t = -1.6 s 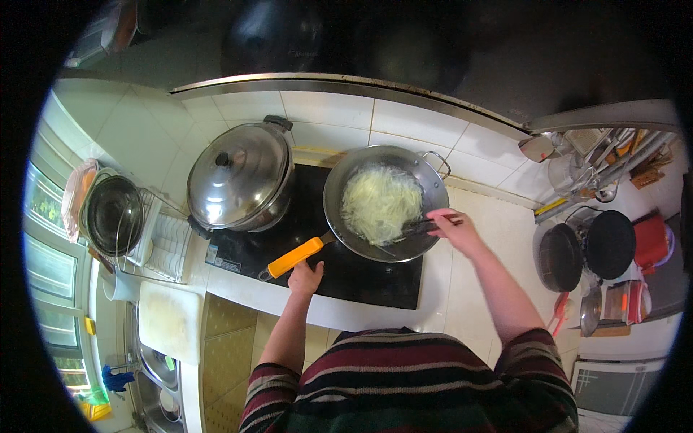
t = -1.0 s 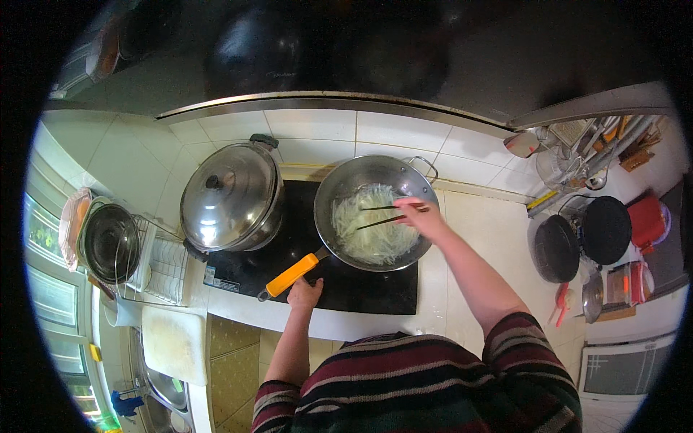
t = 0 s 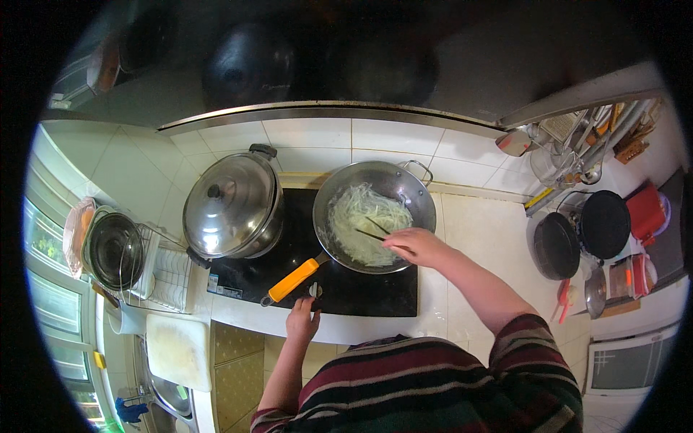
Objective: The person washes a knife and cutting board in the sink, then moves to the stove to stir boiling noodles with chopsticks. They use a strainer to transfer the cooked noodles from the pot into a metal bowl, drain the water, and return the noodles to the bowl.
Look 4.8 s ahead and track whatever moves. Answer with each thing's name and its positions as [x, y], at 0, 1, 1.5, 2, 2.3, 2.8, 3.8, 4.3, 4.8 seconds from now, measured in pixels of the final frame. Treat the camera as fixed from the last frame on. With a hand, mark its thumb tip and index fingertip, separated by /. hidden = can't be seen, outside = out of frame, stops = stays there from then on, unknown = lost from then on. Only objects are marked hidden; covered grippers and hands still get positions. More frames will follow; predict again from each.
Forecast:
pair of dark chopsticks: [384, 236] [393, 194] [407, 190] [409, 256] [402, 204] [425, 207] [380, 258] [375, 243] [409, 229]
left hand: [317, 312]/[312, 298] [314, 339]/[310, 328] [316, 338]/[311, 328] [315, 346]/[310, 337] [314, 347]/[310, 337] [318, 345]/[314, 336] [312, 350]/[307, 340] [318, 375]/[312, 366] [330, 397]/[323, 388]
right hand: [396, 242]/[391, 237] [405, 192]/[399, 191] [412, 199]/[408, 195] [414, 259]/[408, 257] [410, 199]/[405, 198] [433, 200]/[428, 200] [401, 256]/[396, 252] [389, 245]/[384, 240] [424, 226]/[419, 223]

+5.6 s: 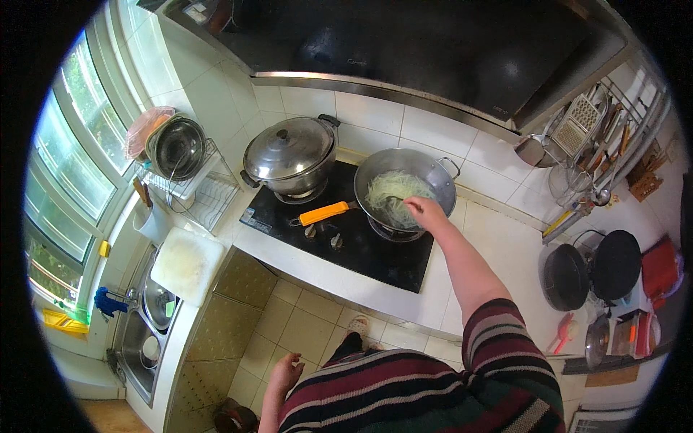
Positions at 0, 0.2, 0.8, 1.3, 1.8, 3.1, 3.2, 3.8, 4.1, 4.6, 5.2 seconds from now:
pair of dark chopsticks: [405, 204] [429, 187] [417, 221] [471, 216] [447, 269] hidden hidden hidden hidden [437, 263] [437, 263]
stainless steel bowl: [179, 149] [179, 149] [179, 149] [179, 149] [179, 149] [180, 146] [179, 147] [170, 138] [203, 161] [320, 315] outside
left hand: [302, 366]/[297, 357] [299, 370]/[294, 361] [301, 351]/[298, 342] [308, 334]/[306, 324] [309, 350]/[306, 341] [196, 303]/[195, 295] [196, 304]/[194, 296] [192, 299]/[191, 292] [199, 296]/[200, 287] [243, 310]/[247, 299] [345, 372]/[355, 363]
right hand: [408, 208]/[406, 203] [431, 189]/[429, 185] [426, 230]/[422, 225] [479, 231]/[476, 223] [444, 290]/[442, 282] [168, 160]/[183, 154] [169, 160]/[182, 155] [174, 129]/[174, 128] [217, 139]/[217, 145] [329, 303]/[332, 307] outside

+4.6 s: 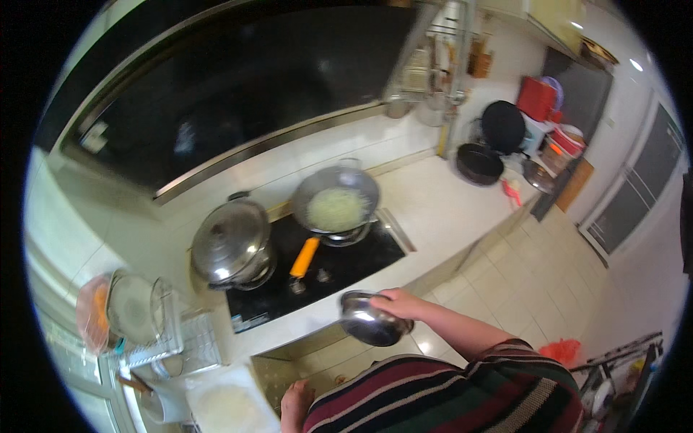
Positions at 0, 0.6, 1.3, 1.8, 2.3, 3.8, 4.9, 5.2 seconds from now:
stainless steel bowl: [375, 318] [539, 336] [463, 237] [434, 219] [414, 237] [426, 218] stops
long-handled wire strainer: [430, 109] [430, 109] [430, 109] [430, 109] [430, 109] [439, 137] [361, 170] [340, 172]
left hand: [312, 393]/[306, 382] [424, 346]/[421, 335] [430, 247]/[439, 250] [425, 248]/[418, 243] [413, 256]/[404, 254] [429, 234]/[426, 237] [452, 192]/[440, 190] [409, 254]/[396, 250]
right hand: [372, 303]/[374, 308] [543, 317]/[547, 324] [471, 255]/[478, 251] [457, 225]/[445, 217] [438, 93]/[437, 82] [442, 94]/[433, 91] [458, 183]/[444, 179] [425, 180]/[415, 168]

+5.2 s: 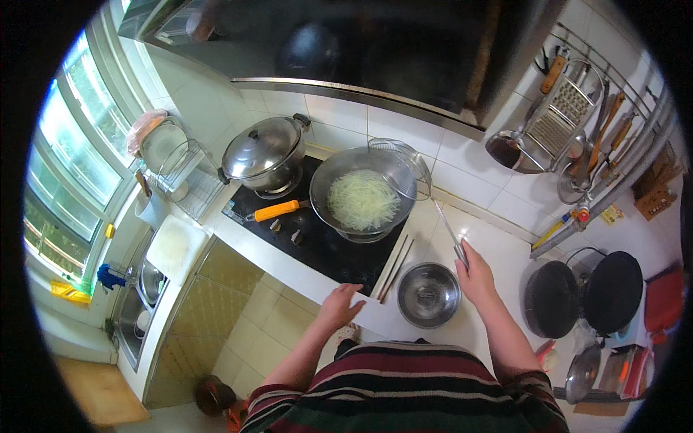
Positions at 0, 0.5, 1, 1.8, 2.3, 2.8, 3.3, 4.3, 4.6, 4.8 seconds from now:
pair of dark chopsticks: [394, 267] [394, 267] [407, 263] stops
long-handled wire strainer: [401, 170] [368, 186] [378, 181] [383, 184] [364, 199] [352, 193] [364, 190] [371, 175] [368, 183] [363, 169]
pale yellow noodles: [363, 199] [363, 199] [363, 199] [359, 201] [342, 200] [340, 191] [356, 188] [361, 170] [358, 180] [353, 161]
left hand: [363, 302]/[359, 286] [359, 300]/[362, 290] [391, 283]/[391, 283] [276, 221]/[274, 204] [277, 218]/[275, 200] [278, 221]/[275, 203] [278, 223]/[275, 206] [277, 228]/[273, 212] stops
right hand: [459, 263]/[464, 240] [435, 236]/[432, 216] [436, 246]/[438, 226] [426, 255]/[433, 236] [396, 265]/[397, 261] [386, 255]/[383, 260] [385, 260]/[382, 261] [395, 262]/[393, 255] [384, 259]/[384, 255] [388, 252]/[388, 247]

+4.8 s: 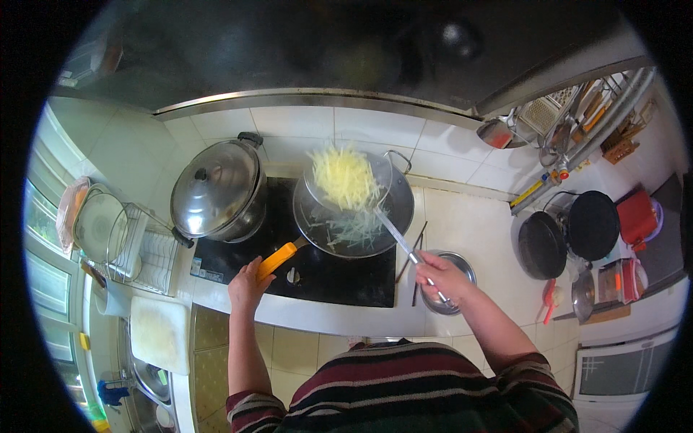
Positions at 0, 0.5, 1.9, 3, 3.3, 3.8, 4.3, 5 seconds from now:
long-handled wire strainer: [349, 181] [357, 184] [384, 208] [449, 281] [455, 285] [488, 259] [374, 175] [356, 198]
pale yellow noodles: [344, 178] [345, 180] [365, 200] [444, 281] stops
left hand: [272, 279]/[258, 258] [275, 323]/[259, 307] [312, 360]/[306, 346] [393, 353]/[393, 338] [387, 353]/[386, 339] [351, 323]/[347, 308] [277, 271]/[262, 252] [279, 271]/[267, 257]
right hand: [419, 266]/[410, 259] [423, 264]/[419, 264] [439, 285]/[430, 279] [489, 344]/[493, 330] [498, 350]/[502, 336] [501, 351]/[502, 335] [434, 254]/[436, 234] [455, 239]/[449, 219]

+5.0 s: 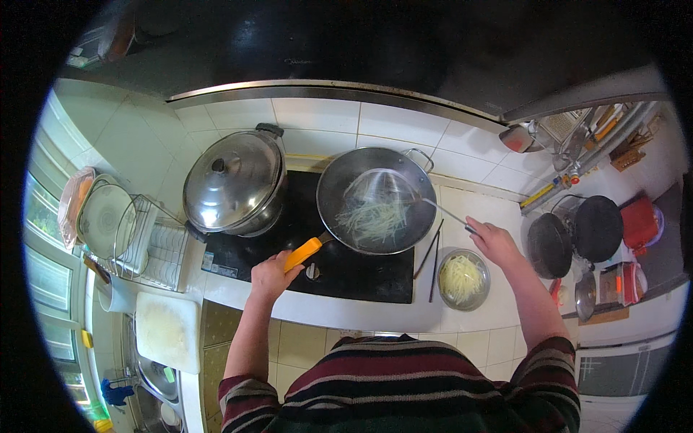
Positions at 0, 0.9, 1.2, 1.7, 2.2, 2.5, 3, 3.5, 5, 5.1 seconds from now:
long-handled wire strainer: [380, 195] [367, 207] [381, 194] [397, 182] [393, 190] [418, 206] [473, 271] [499, 267] [387, 177] [391, 174]
right hand: [475, 238]/[470, 219] [433, 266]/[427, 270] [441, 267]/[431, 268] [452, 266]/[442, 263] [440, 271]/[431, 271] [459, 298]/[450, 289] [500, 351]/[509, 337] [505, 358]/[509, 344] [448, 247]/[446, 234] [454, 242]/[453, 227]

